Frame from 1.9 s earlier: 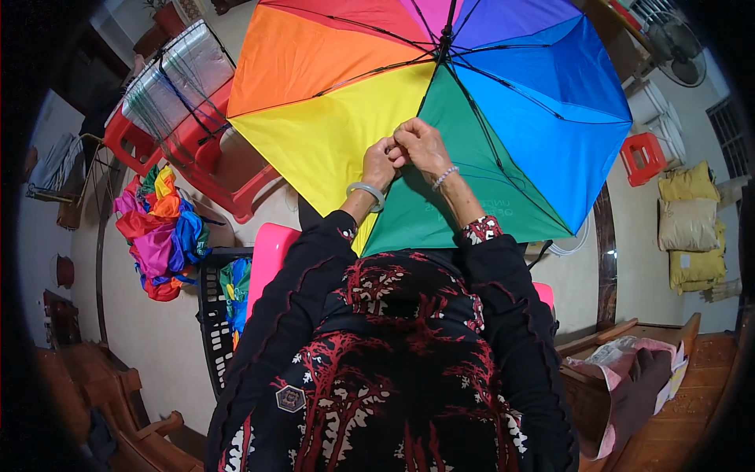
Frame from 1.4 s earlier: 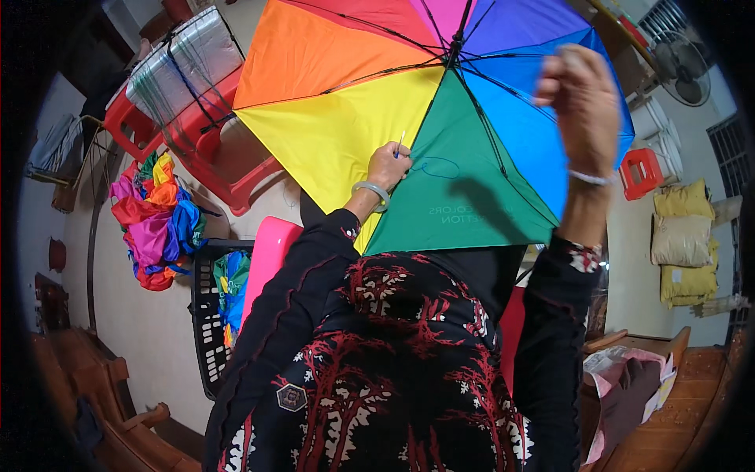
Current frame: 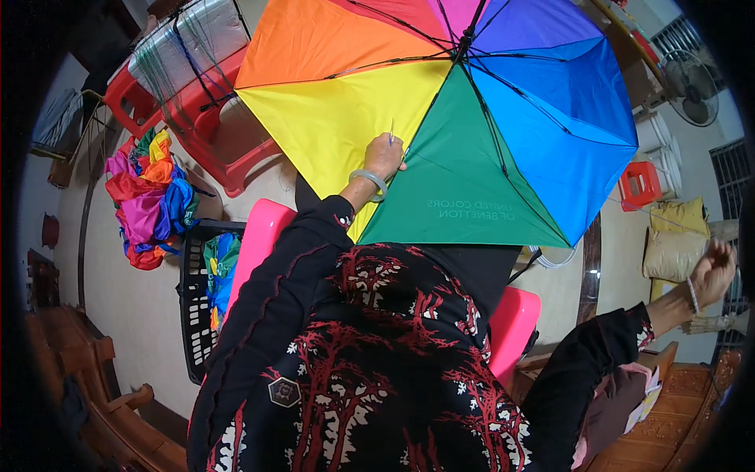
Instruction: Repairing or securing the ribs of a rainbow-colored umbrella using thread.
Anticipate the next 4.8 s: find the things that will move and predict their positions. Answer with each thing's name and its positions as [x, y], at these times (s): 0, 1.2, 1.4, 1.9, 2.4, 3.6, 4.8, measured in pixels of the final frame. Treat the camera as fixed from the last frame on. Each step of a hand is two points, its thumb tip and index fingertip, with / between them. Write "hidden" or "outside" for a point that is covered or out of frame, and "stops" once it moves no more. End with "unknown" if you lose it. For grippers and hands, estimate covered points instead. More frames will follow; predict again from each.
needle with blue thread: [554, 195] [479, 166] [479, 164] [484, 163] [483, 164] [431, 151] [548, 208]
right hand: [729, 250]/[726, 254] [415, 140]/[414, 137] [413, 141]/[412, 138] [421, 141]/[422, 142] [414, 156]/[411, 157] [656, 143]/[650, 138] [707, 309]/[701, 321]

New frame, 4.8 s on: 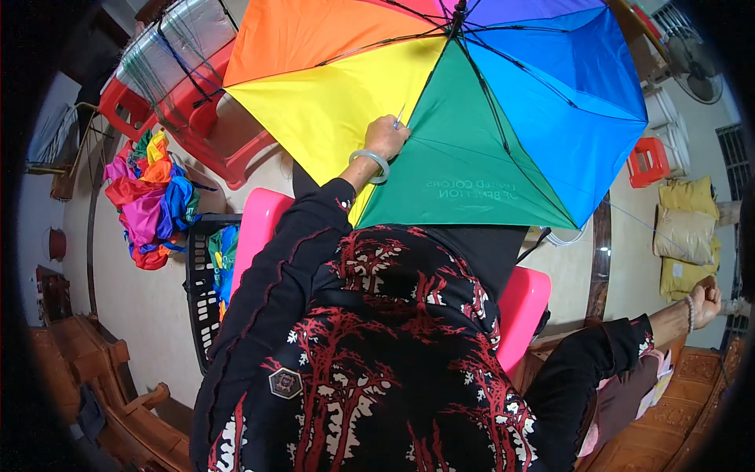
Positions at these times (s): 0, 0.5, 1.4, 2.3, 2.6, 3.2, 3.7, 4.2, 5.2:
rainbow umbrella: [448, 54] [447, 53] [452, 48] [473, 46] [475, 40] [442, 32] [460, 44] [460, 49] [461, 55]
small thread snips: [398, 120] [391, 118] [401, 121] [362, 65] [333, 53] [417, 142] [405, 135] [413, 136] [401, 122]
needle with blue thread: [554, 183] [507, 173] [494, 151] [423, 109] [423, 105] [484, 125] [477, 148] [497, 157] [471, 157]
left hand: [408, 130]/[400, 135] [400, 125]/[396, 135] [402, 136]/[396, 132] [349, 59]/[345, 62] [326, 56]/[319, 58] [404, 144]/[397, 142] [394, 141]/[386, 141] [404, 139]/[398, 137] [410, 134]/[393, 134]
right hand: [718, 291]/[712, 302] [686, 164]/[682, 170] [431, 132]/[432, 134] [417, 139]/[418, 136] [416, 144]/[422, 139] [467, 152]/[467, 150] [448, 155]/[449, 155] [451, 138]/[451, 143] [583, 80]/[575, 79]

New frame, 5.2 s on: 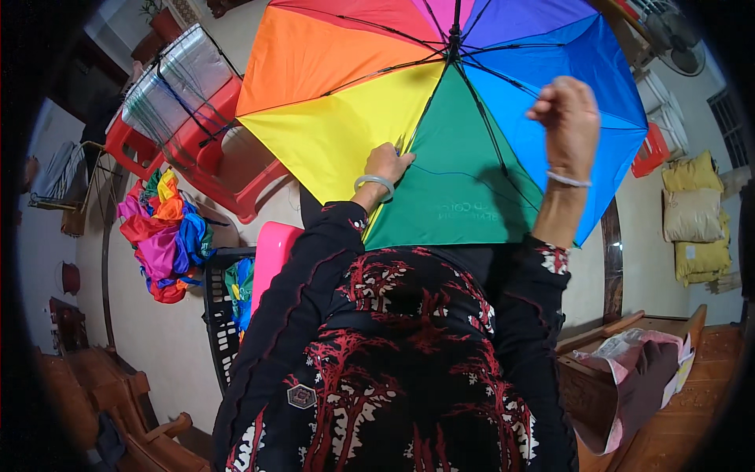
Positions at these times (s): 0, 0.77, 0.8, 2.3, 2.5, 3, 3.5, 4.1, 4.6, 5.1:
rainbow umbrella: [448, 73] [448, 74] [448, 74] [452, 93] [448, 93] [449, 87] [446, 82] stops
small thread snips: [400, 146] [405, 148] [405, 148] [385, 144] [383, 143] [387, 144] [385, 142] [391, 144] [388, 142] [393, 147]
needle with blue thread: [466, 173] [557, 166] [557, 167] [482, 178] [481, 175] [482, 174] [476, 169] [485, 170] [481, 173] [441, 175]
left hand: [410, 156]/[394, 159] [409, 161]/[396, 158] [409, 161]/[396, 158] [393, 155]/[391, 166] [392, 155]/[389, 165] [394, 156]/[391, 167] [393, 156]/[394, 170] [397, 151]/[393, 160] [403, 152]/[396, 156] [404, 163]/[401, 162]

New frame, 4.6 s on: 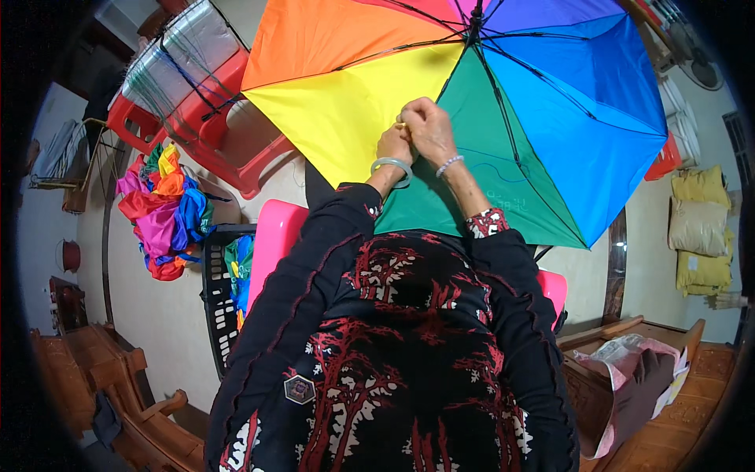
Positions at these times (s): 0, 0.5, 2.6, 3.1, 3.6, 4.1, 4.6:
needle with blue thread: [495, 160] [455, 159] [444, 150] [444, 153] [444, 156] [444, 157] [496, 152]
right hand: [405, 113]/[404, 115] [420, 86]/[418, 89] [719, 123]/[708, 100] unknown

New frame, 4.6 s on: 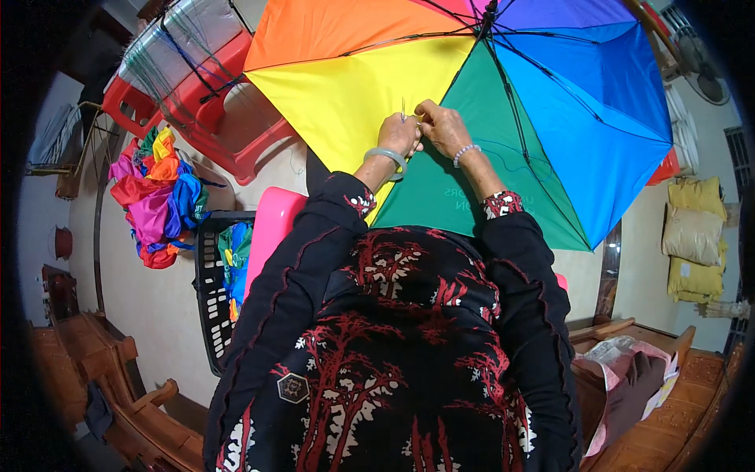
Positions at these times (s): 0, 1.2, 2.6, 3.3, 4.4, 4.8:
small thread snips: [403, 112] [395, 110] [405, 121] [412, 119] [418, 119] [420, 118]
needle with blue thread: [501, 149] [460, 100] [454, 114] [468, 132] [577, 190] [527, 174]
left hand: [413, 119]/[417, 131] [406, 122]/[410, 132] [414, 131]/[415, 146] [420, 132]/[416, 140] [426, 135]/[413, 132] [420, 134]/[411, 129]
right hand: [423, 121]/[421, 115] [434, 132]/[434, 138] [426, 134]/[425, 147] [521, 119]/[520, 118] [720, 307]/[719, 309] [699, 189]/[696, 168]

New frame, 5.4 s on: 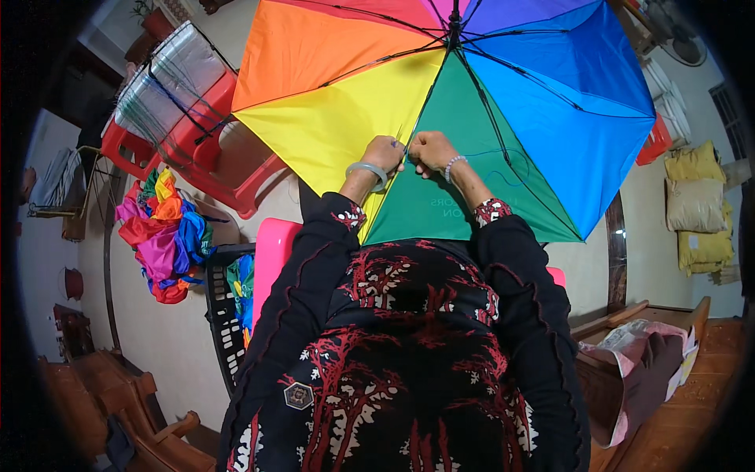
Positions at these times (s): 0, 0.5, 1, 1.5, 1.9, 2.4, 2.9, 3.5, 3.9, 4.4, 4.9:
small thread snips: [396, 139] [406, 140] [407, 141] [407, 141] [412, 138] [409, 140] [399, 136] [405, 141] stops
needle with blue thread: [490, 162] [493, 165] [448, 158] [495, 173] [565, 179] [530, 171] [436, 157] [491, 158] stops
right hand: [410, 149]/[413, 154] [416, 140]/[419, 145] [456, 106]/[452, 108] [629, 114]/[626, 113] [726, 224]/[724, 222] [713, 184]/[710, 174] [429, 137]/[432, 141] [418, 141]/[421, 145] [421, 137]/[423, 142] [422, 137]/[423, 142] [414, 143]/[415, 148]

